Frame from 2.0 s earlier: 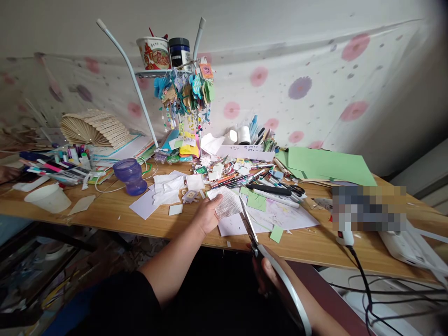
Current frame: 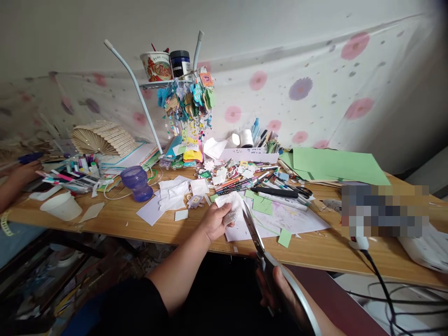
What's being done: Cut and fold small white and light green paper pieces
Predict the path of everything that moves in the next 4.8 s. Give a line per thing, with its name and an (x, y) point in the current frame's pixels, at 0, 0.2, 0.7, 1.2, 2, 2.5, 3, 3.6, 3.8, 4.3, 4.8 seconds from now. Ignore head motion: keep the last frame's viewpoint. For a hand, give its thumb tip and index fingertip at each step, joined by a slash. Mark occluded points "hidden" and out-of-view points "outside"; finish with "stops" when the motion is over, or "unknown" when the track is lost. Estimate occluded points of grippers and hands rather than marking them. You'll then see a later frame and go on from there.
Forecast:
large grey-handled scissors: (265, 257) (262, 255) (261, 253) (261, 253) (261, 252) (261, 250) (260, 256) (264, 250) (263, 249) (286, 234) (278, 211)
small textured white paper piece: (232, 205) (230, 205) (232, 208) (232, 207) (231, 210) (232, 207) (227, 207) (238, 221) (239, 221) (228, 208) (243, 215)
left hand: (232, 204)/(230, 202) (233, 205)/(231, 202) (235, 203)/(232, 204) (239, 207)/(233, 204) (241, 210)/(236, 211) (240, 210)/(236, 208) (234, 203)/(229, 202) (245, 216)/(240, 215) (246, 215)/(242, 216) (232, 208)/(231, 206) (241, 222)/(247, 227)
right hand: (269, 263)/(252, 265) (268, 261)/(250, 265) (263, 261)/(247, 256) (264, 261)/(247, 257) (265, 259)/(247, 257) (261, 259)/(246, 255) (271, 263)/(246, 260) (271, 254)/(247, 253) (268, 252)/(247, 252) (278, 240)/(274, 230) (291, 221)/(284, 205)

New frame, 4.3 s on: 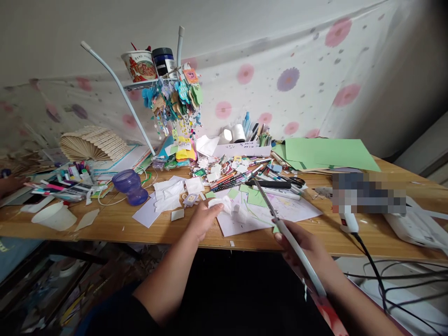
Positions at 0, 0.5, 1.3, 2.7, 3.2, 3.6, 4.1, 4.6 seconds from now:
large grey-handled scissors: (280, 226) (273, 203) (279, 206) stops
small textured white paper piece: (223, 204) (239, 210) (189, 186) (229, 197) (220, 193) (228, 190) (231, 195) (229, 203)
left hand: (227, 204)/(226, 202) (237, 217)/(243, 221) (185, 177)/(187, 178) (229, 200)/(228, 199) (223, 193)/(224, 193) (225, 196)/(225, 190) (226, 198)/(228, 199) (226, 199)/(219, 182)
right hand: (273, 232)/(270, 223) (286, 212)/(279, 197) (252, 213)/(248, 205) (240, 197)/(238, 194) unknown

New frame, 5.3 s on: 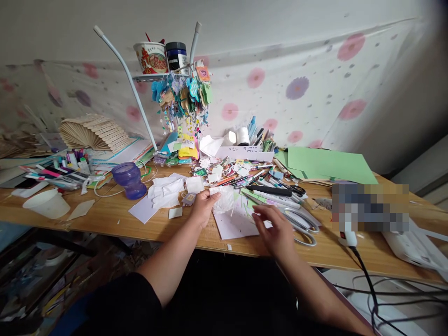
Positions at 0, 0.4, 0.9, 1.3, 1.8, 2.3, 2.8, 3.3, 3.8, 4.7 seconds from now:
small textured white paper piece: (224, 199) (220, 196) (220, 197) (223, 201) (230, 206) (229, 206) (228, 206) (227, 210) (230, 205) (234, 214)
left hand: (222, 194)/(222, 190) (220, 191)/(220, 188) (221, 192)/(220, 190) (224, 195)/(224, 196) (227, 196)/(227, 199) (227, 200)/(226, 200) (230, 201)/(230, 201) (229, 198)/(227, 201) (230, 200)/(228, 202) (229, 206)/(231, 205)
right hand: (254, 214)/(252, 207) (270, 237)/(268, 227) (261, 222)/(255, 213) (247, 211)/(243, 205) (236, 206)/(239, 194) (234, 207)/(238, 194) (235, 206)/(238, 193) (235, 206)/(238, 193) (237, 204)/(240, 193) (238, 232)/(232, 225)

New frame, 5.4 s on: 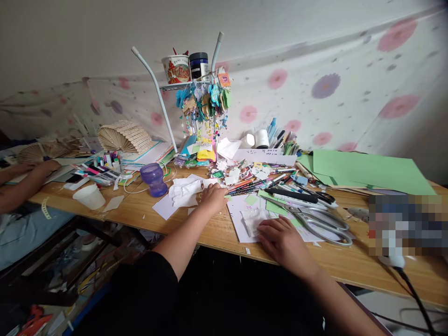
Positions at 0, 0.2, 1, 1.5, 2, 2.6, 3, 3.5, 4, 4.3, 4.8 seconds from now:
notched light green paper piece: (275, 206) (275, 206) (275, 206) (275, 206) (275, 206) (261, 198) (257, 190) (258, 186) (253, 196) (250, 190) (253, 187)
tiny light green paper scrap: (251, 199) (251, 199) (251, 199) (246, 188) (247, 203) (246, 203) (246, 202) (243, 199) hidden hidden hidden
left hand: (228, 199)/(229, 195) (247, 203)/(244, 197) (246, 201)/(244, 195) (241, 192)/(240, 193) (244, 203)/(241, 206) (243, 202)/(240, 206) (242, 201)/(240, 205) (244, 196)/(238, 198) (247, 201)/(237, 195) (247, 199)/(239, 194) (246, 194)/(241, 197)
right hand: (261, 235)/(257, 233) (260, 237)/(256, 235) (261, 237)/(256, 236) (272, 193)/(266, 193) (259, 186)/(257, 182) (260, 184)/(259, 182) (256, 175)/(256, 173) (268, 176)/(273, 174) (261, 187)/(262, 183) (257, 189)/(256, 179) (254, 193)/(257, 180)

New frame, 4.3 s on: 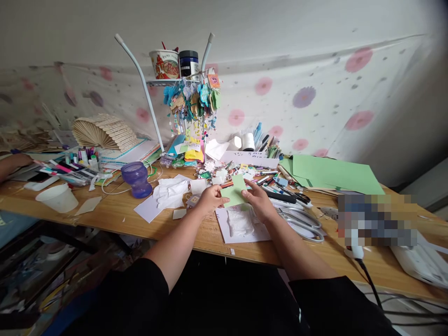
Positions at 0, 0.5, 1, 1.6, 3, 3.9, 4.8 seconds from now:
notched light green paper piece: (236, 191) (239, 188) (239, 186) (249, 181) (243, 185) (246, 185) (242, 187)
left hand: (233, 200)/(225, 195) (232, 195)/(228, 198) (231, 194)/(229, 197) (206, 168)/(207, 169) (234, 192)/(230, 195) (232, 191)/(223, 193) (233, 194)/(232, 194)
right hand: (243, 191)/(242, 180) (240, 194)/(243, 182) (240, 193)/(243, 182) (246, 187)/(252, 179) (241, 192)/(246, 181) (252, 186)/(254, 185) (239, 195)/(241, 186)

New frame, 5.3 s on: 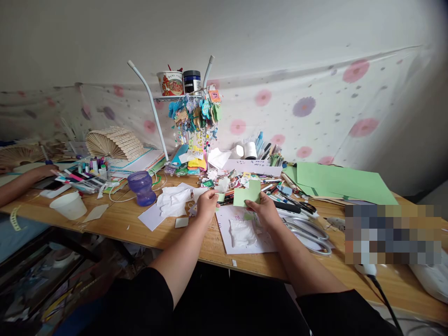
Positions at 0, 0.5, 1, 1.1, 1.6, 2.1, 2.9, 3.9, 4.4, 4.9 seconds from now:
large grey-handled scissors: (300, 231) (300, 231) (300, 231) (300, 231) (300, 231) (300, 231) (298, 231) (261, 216) (267, 223) (270, 249)
notched light green paper piece: (247, 194) (245, 194) (245, 194) (245, 194) (245, 193) (242, 193) (233, 190) (239, 192) (233, 188) (227, 184)
left hand: (221, 195)/(219, 191) (235, 201)/(232, 203) (236, 201)/(232, 203) (236, 201)/(232, 203) (235, 201)/(231, 204) (239, 203)/(236, 205) (232, 198)/(230, 201) (236, 200)/(235, 202) (230, 197)/(230, 199) (225, 194)/(222, 197)
right hand: (245, 201)/(248, 193) (243, 202)/(246, 192) (243, 202)/(246, 192) (243, 202)/(246, 192) (243, 202)/(246, 191) (242, 201)/(243, 193) (305, 240)/(303, 225) (254, 206)/(254, 207) (257, 220)/(258, 220) (273, 241)/(258, 244)

